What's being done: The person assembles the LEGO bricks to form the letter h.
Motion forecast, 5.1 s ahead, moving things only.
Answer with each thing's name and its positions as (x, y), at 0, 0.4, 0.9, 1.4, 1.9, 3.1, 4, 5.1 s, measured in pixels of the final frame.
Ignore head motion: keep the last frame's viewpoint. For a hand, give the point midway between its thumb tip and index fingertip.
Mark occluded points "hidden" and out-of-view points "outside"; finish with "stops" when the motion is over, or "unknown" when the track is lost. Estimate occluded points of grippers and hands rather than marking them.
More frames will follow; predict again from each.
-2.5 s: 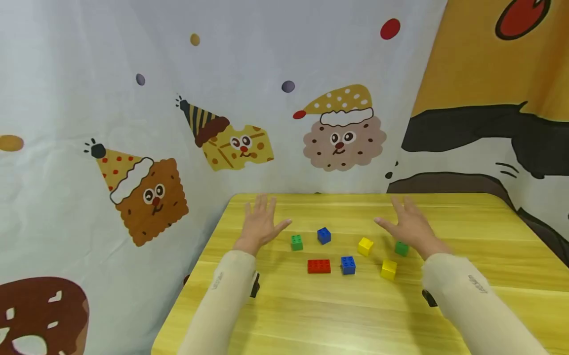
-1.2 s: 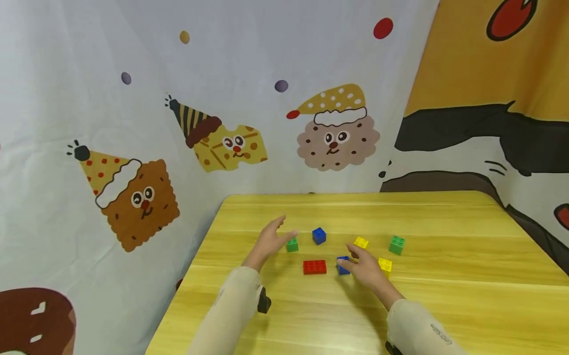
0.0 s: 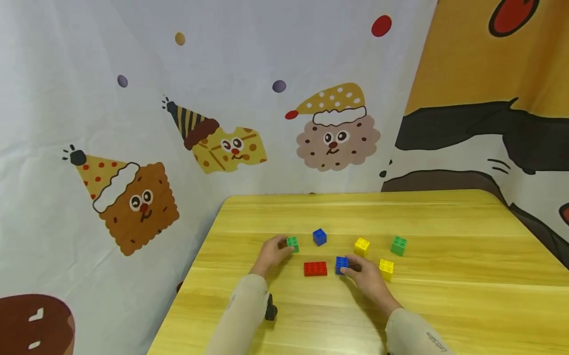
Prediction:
green square brick: (293, 245) (293, 243) (311, 243) (331, 252) (337, 256) (330, 252) stops
blue square brick: (341, 265) (341, 265) (338, 265) (337, 265) (336, 270) (331, 264) stops
left hand: (292, 243) (294, 241) (312, 242) (334, 250) (339, 255) (330, 252) (341, 233) (379, 244)
right hand: (346, 264) (345, 264) (342, 264) (341, 264) (341, 264) (343, 262) (363, 239) (399, 264)

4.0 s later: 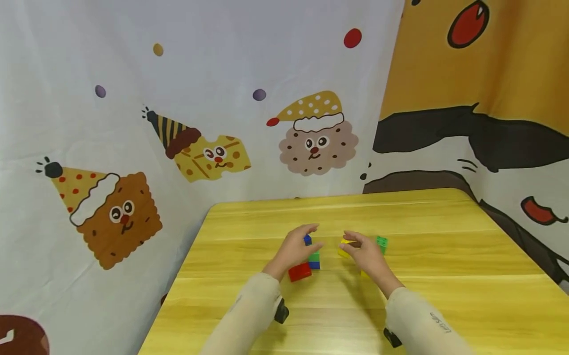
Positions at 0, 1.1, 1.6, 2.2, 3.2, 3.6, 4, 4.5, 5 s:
yellow square brick: (344, 248) (344, 248) (347, 248) (350, 248) (365, 266) stops
yellow square brick: (364, 273) (364, 273) (369, 268) (369, 267) (375, 251) (365, 256) stops
left hand: (323, 235) (361, 243) (351, 245) (352, 247) (367, 266) (368, 267) (368, 268) (368, 267) (364, 253)
right hand: (345, 239) (380, 262) (375, 267) (375, 269) (380, 251) (373, 255) stops

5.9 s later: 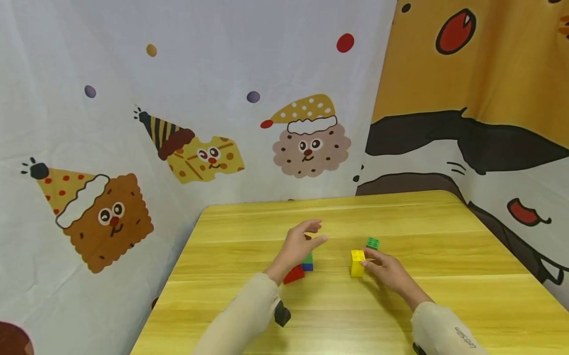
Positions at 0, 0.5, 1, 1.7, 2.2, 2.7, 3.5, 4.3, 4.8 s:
yellow square brick: (357, 271) (357, 271) (357, 271) (356, 270) (351, 269) (340, 266) (326, 266) stops
yellow square brick: (357, 258) (357, 258) (357, 258) (356, 257) (351, 256) (340, 253) (326, 254) stops
red rectangular brick: (294, 275) (294, 275) (293, 274) (291, 273) (281, 266) (284, 246) (305, 239) (310, 246) (312, 247)
left hand: (327, 229) (289, 250) (287, 270) (288, 278) (278, 270) (280, 249) (302, 239) (307, 246) (309, 247)
right hand: (364, 257) (364, 257) (364, 256) (363, 255) (357, 255) (347, 251) (332, 252) stops

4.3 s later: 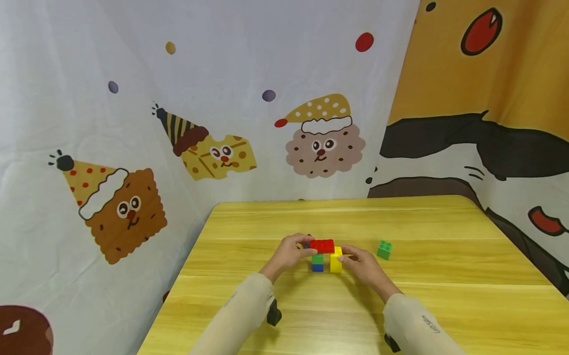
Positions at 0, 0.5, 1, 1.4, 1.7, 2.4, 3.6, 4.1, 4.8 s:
left hand: (318, 246) (320, 248) (321, 248) (321, 250) (321, 252) (321, 251) (322, 256) (311, 253) (306, 241)

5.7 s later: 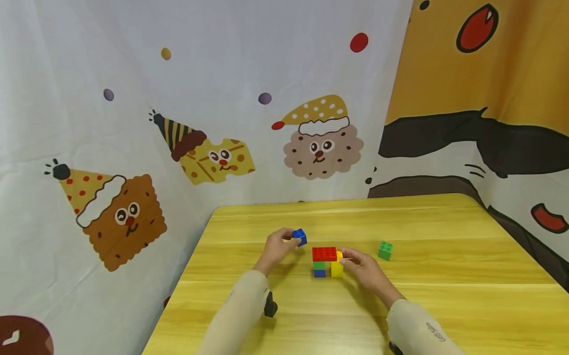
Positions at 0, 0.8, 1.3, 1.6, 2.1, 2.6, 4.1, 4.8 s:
blue square brick: (300, 238) (313, 243) (318, 247) stops
green square brick: (385, 250) (385, 250) (385, 250) (385, 250) (385, 250) (385, 250) (366, 234) (321, 233)
left hand: (301, 237) (315, 241) (319, 244) (319, 246) stops
right hand: (342, 256) (342, 256) (342, 255) (342, 255) (342, 256) (357, 244) (373, 231) (325, 230)

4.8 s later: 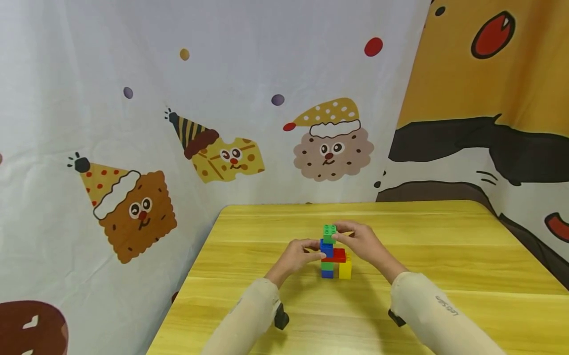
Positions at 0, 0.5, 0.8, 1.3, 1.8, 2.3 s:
right hand: (334, 231) (330, 235) (330, 237) (340, 238) (351, 259) (352, 264)

